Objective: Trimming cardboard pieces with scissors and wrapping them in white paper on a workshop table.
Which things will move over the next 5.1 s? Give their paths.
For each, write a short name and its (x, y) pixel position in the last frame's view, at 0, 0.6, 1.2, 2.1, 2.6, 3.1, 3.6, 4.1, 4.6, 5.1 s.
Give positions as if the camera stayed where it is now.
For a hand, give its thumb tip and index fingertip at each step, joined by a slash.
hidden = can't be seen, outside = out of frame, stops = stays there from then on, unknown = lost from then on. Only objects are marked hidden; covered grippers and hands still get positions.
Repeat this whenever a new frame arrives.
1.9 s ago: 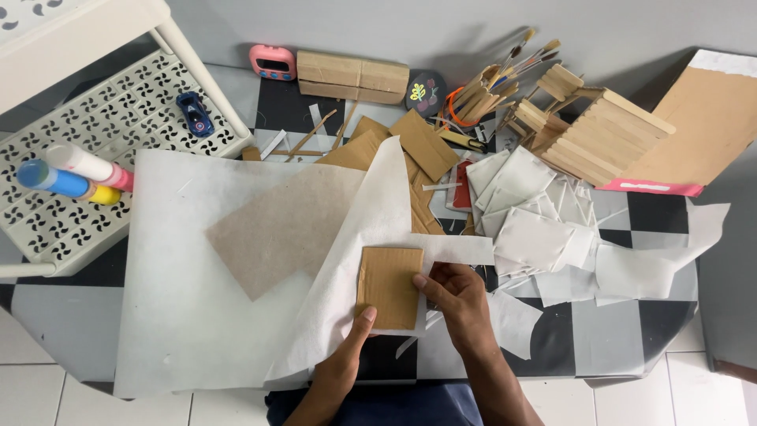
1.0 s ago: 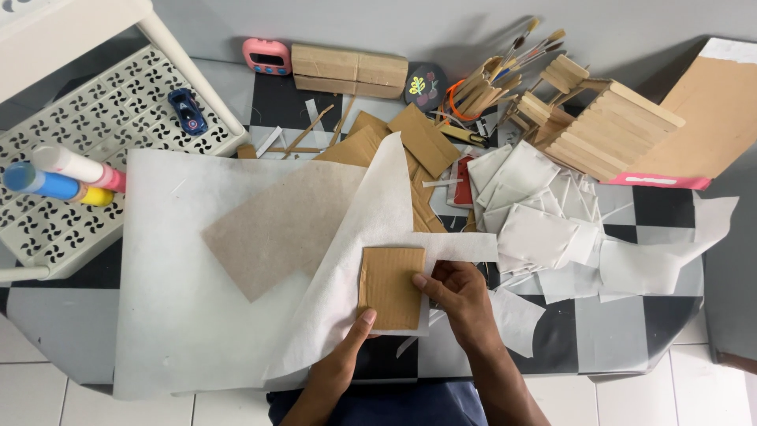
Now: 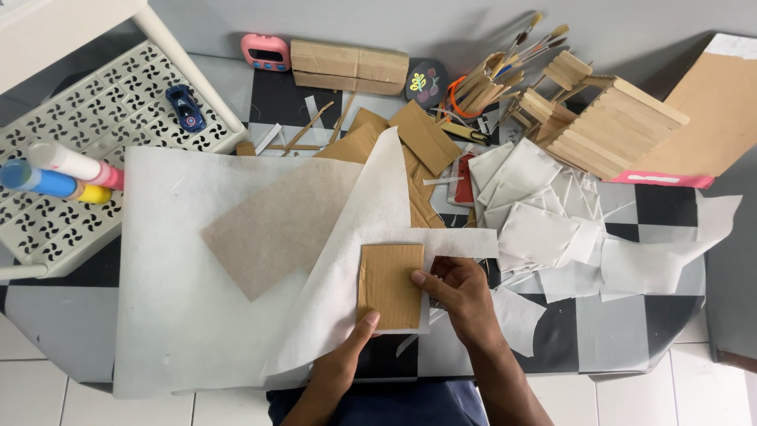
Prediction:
left hand: (373, 312)/(362, 291) (378, 313)/(370, 292) (381, 316)/(367, 289) (382, 315)/(376, 293) (367, 313)/(367, 286) (378, 317)/(361, 287) (382, 318)/(373, 287) (375, 317)/(365, 291) (335, 311)/(341, 279) (372, 315)/(367, 297)
right hand: (415, 273)/(412, 257) (415, 273)/(412, 264) (415, 276)/(410, 264) (416, 278)/(411, 266) (415, 280)/(412, 267) (415, 283)/(410, 272) (419, 284)/(413, 269) (414, 290)/(417, 272) (417, 288)/(420, 266) (420, 285)/(423, 265)

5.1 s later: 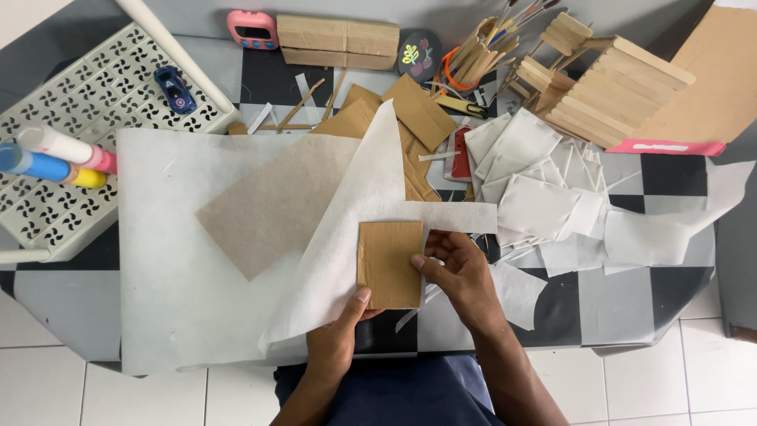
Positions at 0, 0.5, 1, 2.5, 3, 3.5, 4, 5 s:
left hand: (368, 290)/(365, 274) (367, 291)/(367, 278) (365, 292)/(355, 267) (376, 289)/(361, 264) (360, 283)/(360, 267) (350, 291)/(364, 266) (373, 285)/(372, 307) (372, 292)/(357, 262)
right hand: (415, 258)/(418, 239) (415, 261)/(418, 246) (417, 264)/(420, 243) (413, 264)/(419, 245) (408, 266)/(414, 249) (418, 269)/(417, 279) (418, 264)/(413, 250) (408, 265)/(412, 250)

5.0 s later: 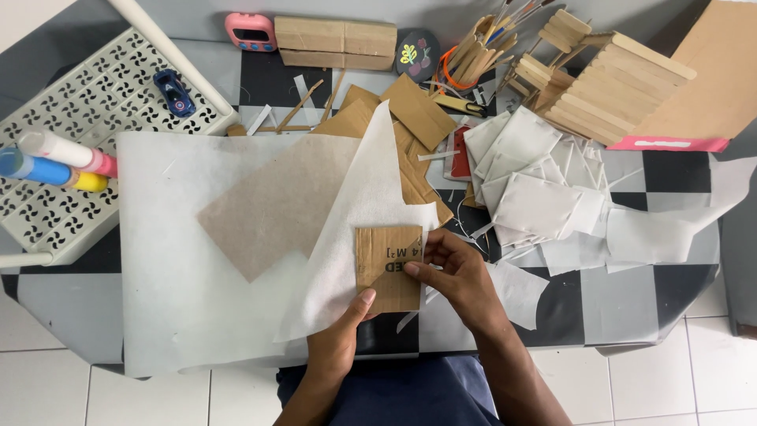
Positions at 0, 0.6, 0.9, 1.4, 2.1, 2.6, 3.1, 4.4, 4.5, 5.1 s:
small brown cardboard rectangle with print on one side: (388, 269) (388, 268) (386, 268) (383, 267) (383, 265) (381, 262) (383, 261) (365, 231) (366, 224) (377, 212)
large white paper sheet: (278, 245) (278, 245) (277, 245) (275, 244) (275, 244) (274, 241) (274, 241) (256, 252) (257, 247) (264, 239)
left hand: (372, 293)/(357, 263) (368, 290)/(351, 262) (369, 290)/(355, 262) (364, 289)/(349, 260) (366, 287)/(348, 259) (364, 283)/(348, 255) (366, 282)/(357, 262) (348, 257)/(333, 230) (348, 250)/(337, 227) (362, 236)/(346, 214)
right hand: (407, 265)/(411, 250) (407, 266)/(412, 245) (408, 264)/(410, 244) (409, 264)/(406, 252) (410, 260)/(413, 259) (408, 257)/(410, 255) (409, 256)/(412, 253) (406, 288)/(425, 262) (406, 288)/(423, 263) (414, 292)/(418, 264)

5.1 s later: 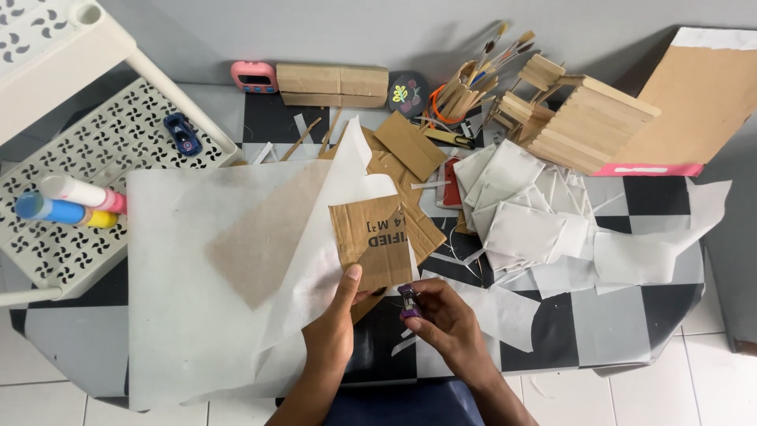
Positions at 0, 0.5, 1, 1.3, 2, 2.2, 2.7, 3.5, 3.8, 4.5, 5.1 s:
small brown cardboard rectangle with print on one side: (371, 244) (372, 246) (370, 247) (372, 250) (377, 257) (378, 259) (377, 261) (364, 251) (376, 255) (330, 294) (324, 283)
large white paper sheet: (265, 272) (264, 271) (262, 271) (262, 271) (258, 273) (259, 272) (259, 273) (259, 272) (261, 272) (286, 257) (299, 255)
small purple stapler: (409, 303) (397, 302) (404, 294) (405, 291) (391, 297) (391, 298) (391, 298) (406, 301) (438, 293) (383, 366) (430, 283)
left hand: (357, 268)/(342, 245) (358, 269)/(345, 245) (358, 274)/(354, 259) (361, 276)/(353, 258) (364, 283)/(350, 258) (364, 283)/(352, 262) (365, 284)/(365, 271) (354, 277)/(349, 268) (367, 284)/(363, 270) (348, 306)/(355, 287) (308, 274)/(314, 293)
right hand: (408, 320)/(411, 292) (392, 312)/(395, 284) (394, 303)/(396, 304) (393, 300)/(398, 310) (388, 301)/(386, 293) (386, 302)/(380, 295) (388, 301)/(383, 291) (392, 305)/(387, 291) (400, 287)/(409, 286) (369, 351)/(374, 340) (410, 301)/(422, 274)

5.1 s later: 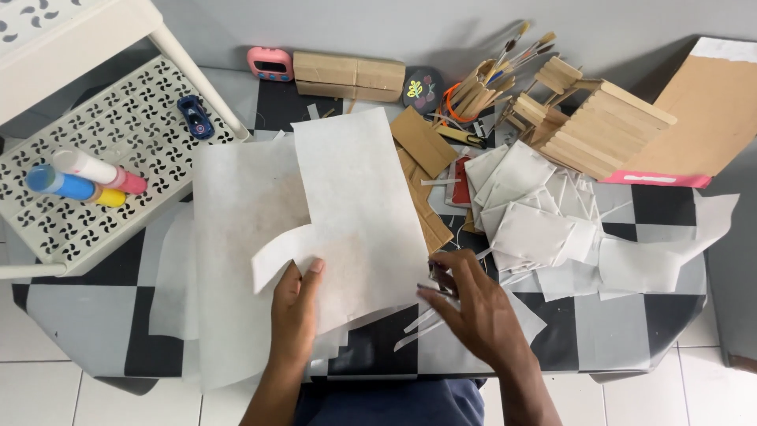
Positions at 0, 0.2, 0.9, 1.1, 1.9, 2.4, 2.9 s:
small brown cardboard rectangle with print on one side: (334, 272) (330, 275) (284, 301) (227, 300) (283, 281) (343, 257) (362, 257)
large white paper sheet: (310, 243) (308, 242) (304, 239) (281, 242) (303, 234) (316, 236) (324, 238)
small purple stapler: (439, 278) (441, 266) (431, 260) (433, 260) (450, 271) (461, 279) (461, 279)
black-handled scissors: hidden hidden hidden (378, 240) (452, 292) (502, 328) (449, 370)
left hand: (318, 262)/(323, 282) (323, 261)/(329, 253) (291, 301)/(285, 275) (227, 302)/(222, 265) (298, 295)/(286, 259) (363, 269)/(351, 234) (377, 268)/(363, 233)
right hand: (419, 294)/(433, 268) (453, 262)/(451, 254) (426, 266)/(433, 248) (426, 263)/(436, 240) (400, 271)/(409, 275) (500, 371)/(486, 331) outside/(430, 383)

